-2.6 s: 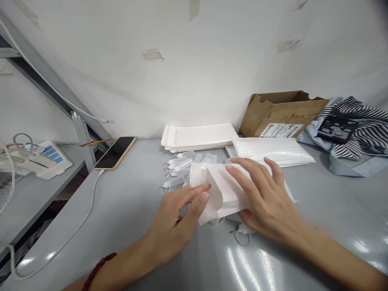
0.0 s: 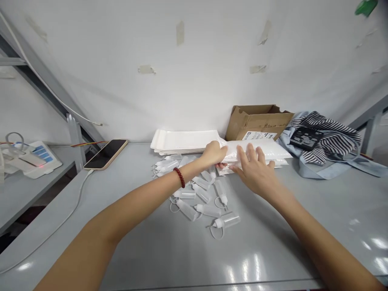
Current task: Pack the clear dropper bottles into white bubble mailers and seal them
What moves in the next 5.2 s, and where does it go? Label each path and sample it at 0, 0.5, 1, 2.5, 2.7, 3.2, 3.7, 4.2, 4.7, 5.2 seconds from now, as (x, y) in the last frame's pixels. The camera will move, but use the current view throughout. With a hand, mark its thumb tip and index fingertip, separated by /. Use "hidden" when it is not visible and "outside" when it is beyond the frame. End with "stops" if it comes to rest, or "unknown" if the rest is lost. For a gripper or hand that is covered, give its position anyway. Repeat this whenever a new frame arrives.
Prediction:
white bubble mailer: (186, 140) (186, 140) hidden (203, 193) (213, 207) (204, 193) (209, 204) (242, 174) (231, 177) (222, 188)
clear dropper bottle: (209, 210) (209, 210) (209, 210) (209, 210) (209, 210) (209, 210) (209, 210) (209, 210) (199, 199) (187, 185)
left hand: (233, 153)/(228, 151) (193, 144)/(191, 140) unknown
right hand: (233, 160)/(238, 148) (228, 162)/(239, 145) (223, 162)/(233, 144) (225, 185)/(218, 161) (205, 231)/(204, 180) (211, 211)/(195, 174) (203, 221)/(188, 182) (232, 181)/(222, 161) (231, 186)/(217, 164) (224, 198)/(206, 169)

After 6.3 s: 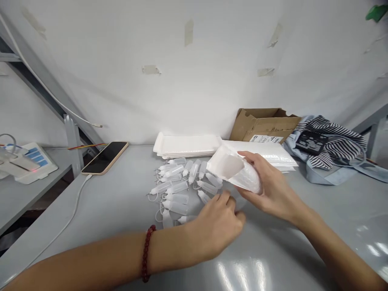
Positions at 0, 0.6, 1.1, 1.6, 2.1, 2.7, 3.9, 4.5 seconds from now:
white bubble mailer: (242, 173) (234, 193) (230, 197) (233, 194) (232, 204) (232, 221) (241, 220) (242, 217)
clear dropper bottle: (189, 220) (189, 220) (189, 220) (201, 232) (189, 203) hidden hidden hidden
left hand: (222, 220)/(229, 223) (184, 197)/(189, 192) (179, 200)/(192, 196) (191, 233)/(192, 233) (179, 206)/(183, 205) (195, 235)/(189, 267) (194, 222)/(190, 241) (189, 230)/(200, 228)
right hand: (242, 185)/(238, 156) (230, 206)/(217, 173) (228, 208)/(217, 174) (227, 201)/(220, 170) (222, 213)/(209, 182) (216, 242)/(195, 203) (209, 230)/(203, 235) (211, 237)/(203, 226)

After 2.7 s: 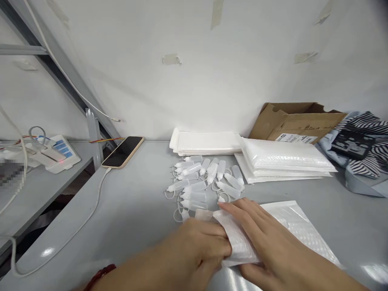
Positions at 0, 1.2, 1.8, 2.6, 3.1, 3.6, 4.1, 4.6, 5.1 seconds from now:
white bubble mailer: (270, 234) (278, 234) (279, 230) (288, 230) (287, 232) (340, 212) (297, 149) stops
left hand: (225, 245)/(220, 283) (219, 228)/(214, 249) (212, 236)/(224, 234) (228, 249)/(237, 233) (226, 246)/(231, 237) (264, 210)/(262, 225) (272, 145)/(266, 149) (215, 144)/(211, 145) (199, 149)/(199, 142)
right hand: (244, 252)/(221, 208) (236, 239)/(227, 243) (241, 248)/(228, 234) outside/(239, 275) (248, 289)/(236, 270) (284, 216)/(350, 240) (271, 164)/(280, 147) (271, 164)/(279, 146) (272, 169)/(280, 151)

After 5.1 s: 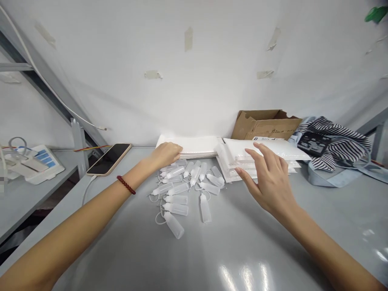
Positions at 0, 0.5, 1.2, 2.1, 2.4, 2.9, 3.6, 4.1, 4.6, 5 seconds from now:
white bubble mailer: (189, 145) (172, 139) (213, 201) (231, 207) (232, 209) (234, 210) (233, 203) (235, 202) (230, 210) (229, 221)
clear dropper bottle: (174, 225) (174, 225) (174, 225) (174, 225) (175, 236) (168, 195) hidden hidden hidden hidden
clear dropper bottle: (176, 209) (176, 209) (176, 209) (176, 209) (176, 209) (176, 209) (176, 209) (179, 220) (182, 204) hidden
left hand: (183, 153)/(183, 147) (151, 155)/(158, 151) (174, 186)/(181, 177) (168, 221)/(174, 218) (162, 236)/(164, 239) (167, 199)/(172, 191) (176, 196)/(184, 194) (173, 225)/(179, 219) (179, 209)/(183, 203) (189, 233)/(195, 242)
right hand: (238, 168)/(246, 152) (237, 177)/(244, 153) (228, 213)/(208, 194) (221, 208)/(208, 192) (219, 218)/(205, 188) (218, 218)/(206, 185) (222, 208)/(217, 177) (221, 207)/(217, 176) (214, 218)/(205, 188) (209, 240)/(194, 201)

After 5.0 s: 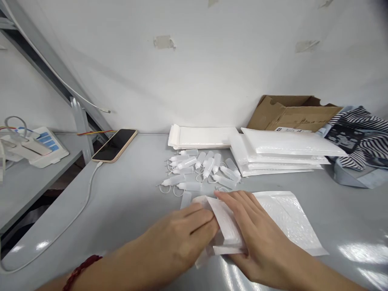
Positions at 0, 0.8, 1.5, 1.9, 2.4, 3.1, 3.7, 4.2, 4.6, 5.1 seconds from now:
white bubble mailer: (261, 224) (264, 206) (262, 214) (262, 217) (262, 223) (263, 226) (257, 217) (246, 210) (248, 209) (272, 216)
clear dropper bottle: (186, 200) (200, 208) (216, 217) (218, 221) hidden hidden hidden hidden hidden hidden
left hand: (211, 234)/(218, 243) (199, 197)/(195, 189) (211, 225)/(221, 211) (211, 223)/(216, 232) (217, 247)/(229, 251) (221, 253)/(230, 261) (202, 203)/(198, 213) (201, 196)/(199, 215) (205, 218)/(214, 228) (213, 231)/(219, 221)
right hand: (230, 239)/(214, 197) (239, 209)/(235, 174) (232, 224)/(222, 186) (230, 230)/(220, 191) (232, 245)/(212, 201) (231, 249)/(212, 204) (232, 228)/(222, 190) (228, 223)/(209, 209) (235, 223)/(219, 208) (243, 278)/(223, 250)

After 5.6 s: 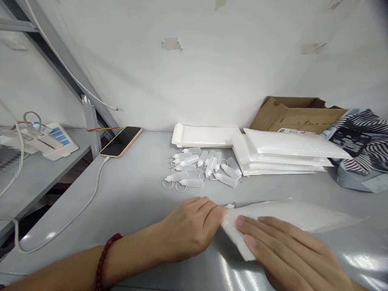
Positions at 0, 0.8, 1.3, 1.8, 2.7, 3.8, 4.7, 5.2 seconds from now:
white bubble mailer: (285, 224) (310, 138) (304, 138) stops
white bubble mailer: (206, 135) (206, 135) (208, 135) (207, 136) (207, 135) hidden (249, 202) (255, 181)
clear dropper bottle: hidden (222, 215) (222, 215) (222, 215) (222, 215) hidden hidden (225, 225)
left hand: (216, 217)/(225, 217) (269, 138)/(270, 144) (181, 126)/(179, 121) (177, 130)/(173, 127) (177, 135)/(173, 134) unknown
right hand: (255, 267)/(240, 240) (285, 149)/(293, 135) (308, 144)/(313, 131) (295, 153)/(305, 136) (284, 157)/(293, 142) (297, 170)/(315, 141) (242, 205)/(236, 173) (249, 189)/(252, 161)

